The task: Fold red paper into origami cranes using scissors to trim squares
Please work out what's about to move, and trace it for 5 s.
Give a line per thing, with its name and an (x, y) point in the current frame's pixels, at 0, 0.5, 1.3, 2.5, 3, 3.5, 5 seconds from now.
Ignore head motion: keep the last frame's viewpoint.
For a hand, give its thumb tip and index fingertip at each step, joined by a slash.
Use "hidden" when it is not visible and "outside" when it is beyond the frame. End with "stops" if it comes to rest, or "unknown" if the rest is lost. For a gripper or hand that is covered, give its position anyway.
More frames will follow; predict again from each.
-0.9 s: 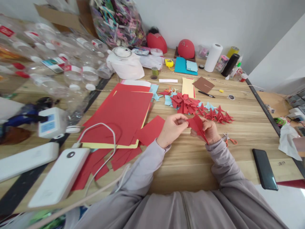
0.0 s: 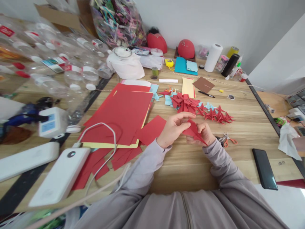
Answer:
folded red paper airplane: (193, 131) (193, 132) (191, 131) (206, 125) (200, 132) (196, 107) hidden
left hand: (192, 124)/(195, 118) (193, 122)/(193, 121) (191, 120)/(193, 123) (193, 128)/(190, 124) (188, 121)/(186, 123) (177, 115)/(175, 119) (175, 113)/(173, 118)
right hand: (196, 133)/(191, 128) (196, 133)/(193, 130) (195, 133)/(192, 129) (199, 129)/(200, 125) (200, 135)/(202, 137) (197, 112)/(197, 114) (192, 115)/(192, 116)

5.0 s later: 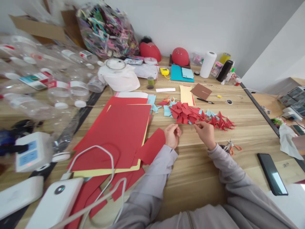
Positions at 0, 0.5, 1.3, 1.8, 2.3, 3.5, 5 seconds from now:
small red paper sheet: (152, 146) (153, 146) (157, 144) (189, 146) (190, 142) (189, 146) (191, 146)
left hand: (178, 125)/(176, 131) (175, 137)/(170, 135) (175, 145)/(171, 146) (194, 155)/(197, 149) (190, 153)/(193, 148) (183, 156)/(188, 150) (191, 162)/(193, 152)
right hand: (195, 125)/(194, 126) (204, 141)/(202, 142) (200, 146)/(197, 143) (204, 147)/(199, 147) (200, 152)/(193, 147) (208, 144)/(199, 139) (202, 145)/(203, 138)

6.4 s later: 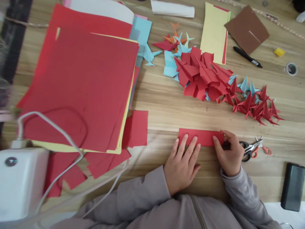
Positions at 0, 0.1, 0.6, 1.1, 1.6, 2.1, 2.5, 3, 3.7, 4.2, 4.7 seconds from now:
left hand: (200, 166)/(200, 145) (200, 166)/(200, 145) (197, 163)/(198, 145) (195, 161)/(194, 142) (196, 161)/(194, 141) (196, 160)/(194, 141) (196, 161)/(194, 141) (195, 159)/(193, 141) (195, 160)/(193, 141) (195, 159)/(194, 141) (195, 159)/(199, 143)
right hand: (215, 138)/(220, 131) (215, 138)/(220, 131) (216, 138)/(220, 131) (215, 137)/(220, 131) (216, 139)/(225, 131) (216, 139)/(225, 132) (216, 140)/(224, 132) (218, 140)/(221, 141) (218, 139)/(219, 144) (218, 140)/(219, 138) (217, 141)/(218, 136)

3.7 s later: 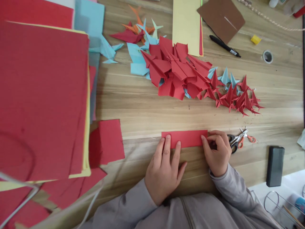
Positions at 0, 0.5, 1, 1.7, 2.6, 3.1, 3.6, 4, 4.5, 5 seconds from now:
left hand: (184, 161)/(179, 143) (184, 161)/(180, 143) (184, 161)/(186, 144) stops
right hand: (205, 137)/(207, 141) (205, 138)/(206, 135) (204, 139)/(205, 134) (205, 138)/(205, 135) (206, 141)/(204, 136) (206, 141)/(204, 134) (206, 141)/(204, 134) (206, 141)/(204, 135) (201, 143)/(204, 135) (194, 148)/(201, 136)

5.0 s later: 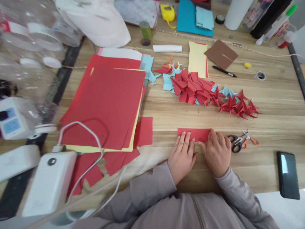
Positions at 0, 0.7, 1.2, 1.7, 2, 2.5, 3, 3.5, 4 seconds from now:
small red paper sheet: (195, 135) (195, 135) (196, 135) (196, 134) (196, 136) (196, 136) (194, 126) stops
left hand: (197, 153)/(194, 139) (198, 154)/(199, 140) (197, 155)/(199, 140) (193, 155)/(197, 139) (193, 155)/(190, 138) (185, 155)/(183, 137) (196, 145)/(195, 130) (182, 139)/(183, 129) (186, 132)/(188, 127)
right hand: (201, 142)/(207, 133) (201, 142)/(207, 134) (192, 152)/(197, 139) (192, 156)/(197, 140) (202, 152)/(204, 141) (211, 151)/(209, 142) (195, 141)/(195, 132) (211, 139)/(207, 136) (209, 138)/(207, 136)

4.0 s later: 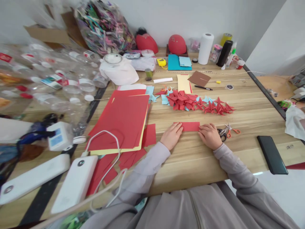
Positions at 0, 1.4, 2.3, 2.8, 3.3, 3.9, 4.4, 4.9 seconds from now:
small red paper sheet: (187, 127) (184, 122) (181, 122) (183, 126) (185, 122) (186, 126) (185, 123) (187, 125)
left hand: (180, 132)/(182, 129) (174, 125)/(177, 123) (177, 125)/(181, 124) (186, 129)/(189, 129) (174, 125)/(178, 123) (185, 129)/(189, 128) (179, 127)/(184, 126) (186, 129)/(189, 128)
right hand: (199, 132)/(198, 132) (198, 125)/(194, 124) (203, 122)/(200, 122) (191, 129)/(187, 129) (201, 124)/(196, 123) (192, 128)/(187, 128) (200, 123)/(197, 124) (193, 127)/(188, 127)

